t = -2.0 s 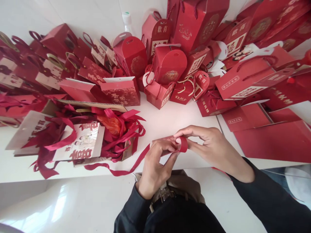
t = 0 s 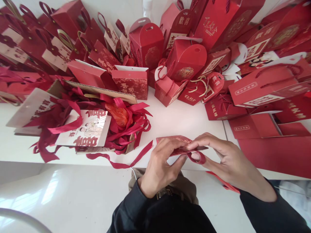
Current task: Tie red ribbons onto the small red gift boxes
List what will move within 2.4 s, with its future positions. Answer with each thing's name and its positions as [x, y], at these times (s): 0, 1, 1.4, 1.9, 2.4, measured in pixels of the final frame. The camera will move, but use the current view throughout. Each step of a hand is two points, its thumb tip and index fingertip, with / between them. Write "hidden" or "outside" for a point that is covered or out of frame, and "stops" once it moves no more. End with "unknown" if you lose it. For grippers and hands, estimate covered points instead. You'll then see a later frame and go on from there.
small red floral gift box: [176, 144] [177, 145] [182, 146] [183, 145] [185, 145]
red ribbon handle strap: [196, 157] [191, 159] [191, 158] [190, 159] [191, 162]
left hand: [188, 156]/[191, 146] [188, 158]/[190, 149] [189, 160]/[194, 153] [189, 159]/[194, 151] [188, 161]/[194, 159]

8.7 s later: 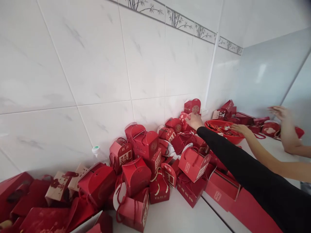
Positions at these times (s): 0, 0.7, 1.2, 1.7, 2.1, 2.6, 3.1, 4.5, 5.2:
small red floral gift box: [185, 120] [187, 181] outside outside outside outside hidden outside outside

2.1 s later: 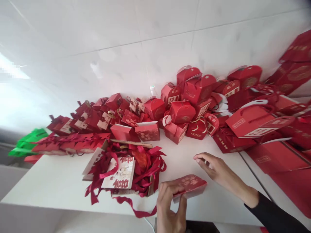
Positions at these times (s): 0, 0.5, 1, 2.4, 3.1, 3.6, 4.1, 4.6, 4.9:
small red floral gift box: [189, 186] [186, 195] hidden [185, 193] [186, 193] [188, 187] [181, 171] stops
red ribbon handle strap with flower-shaped end: hidden hidden hidden hidden hidden [155, 155] [222, 199] [238, 220] [237, 219]
left hand: [182, 193]/[184, 192] [183, 197]/[185, 194] [184, 200]/[186, 199] [183, 200]/[185, 194] [183, 204]/[186, 194] [183, 195]/[186, 192] [179, 190]/[170, 175] [224, 229]/[216, 201] [220, 225]/[213, 201]
right hand: [195, 159]/[192, 161] [157, 178]/[153, 180] [148, 181]/[145, 184] [116, 150]/[117, 152] [112, 156]/[113, 158] [149, 149]/[147, 142] [215, 187]/[210, 182] [220, 198]/[222, 202] [218, 196]/[221, 201]

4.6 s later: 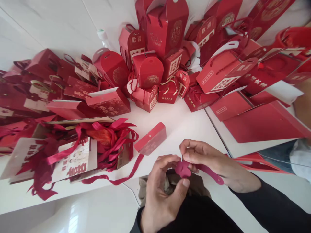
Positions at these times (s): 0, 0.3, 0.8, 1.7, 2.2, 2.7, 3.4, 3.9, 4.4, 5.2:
small red floral gift box: [151, 138] [151, 138] [151, 138] [151, 138] [151, 138] [151, 138] [151, 138] [153, 141] [166, 149] [167, 145]
red ribbon handle strap with flower-shaped end: [195, 169] [195, 167] [178, 158] [191, 164] [188, 163] [187, 165] [187, 166] [201, 152] [193, 145] [184, 139]
left hand: [184, 178]/[178, 159] [182, 174]/[176, 159] [172, 168]/[167, 162] [182, 177]/[180, 176] [179, 174]/[181, 171] [179, 173]/[181, 176] [178, 173]/[178, 176] [146, 146]/[148, 143] [166, 154]/[165, 149] [164, 147]/[168, 144]
right hand: [181, 155]/[184, 157] [181, 154]/[184, 156] [192, 171]/[196, 180] [185, 174]/[182, 174] [186, 170]/[184, 176] [186, 175]/[183, 178] [186, 178]/[185, 181] [188, 161]/[185, 162] [185, 154]/[183, 155] [178, 149]/[173, 144]

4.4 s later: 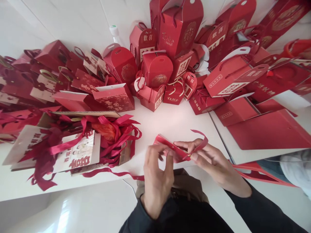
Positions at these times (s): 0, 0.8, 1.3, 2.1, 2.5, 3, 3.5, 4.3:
small red floral gift box: [169, 149] [170, 145] [169, 147] [171, 148] [172, 148] [173, 150] [178, 148] [179, 148]
red ribbon handle strap with flower-shaped end: [199, 146] [190, 140] [178, 137] [185, 145] [185, 146] [185, 147] [188, 156] [186, 160]
left hand: [170, 153]/[170, 148] [169, 147]/[172, 144] [173, 151]/[176, 146] [178, 156]/[182, 154] stops
right hand: [190, 154]/[188, 155] [183, 149]/[178, 144] [181, 146]/[181, 148] [181, 140]/[175, 141] [176, 147]/[172, 141] [177, 146]/[173, 140] [185, 158]/[178, 150] [182, 160]/[180, 152]

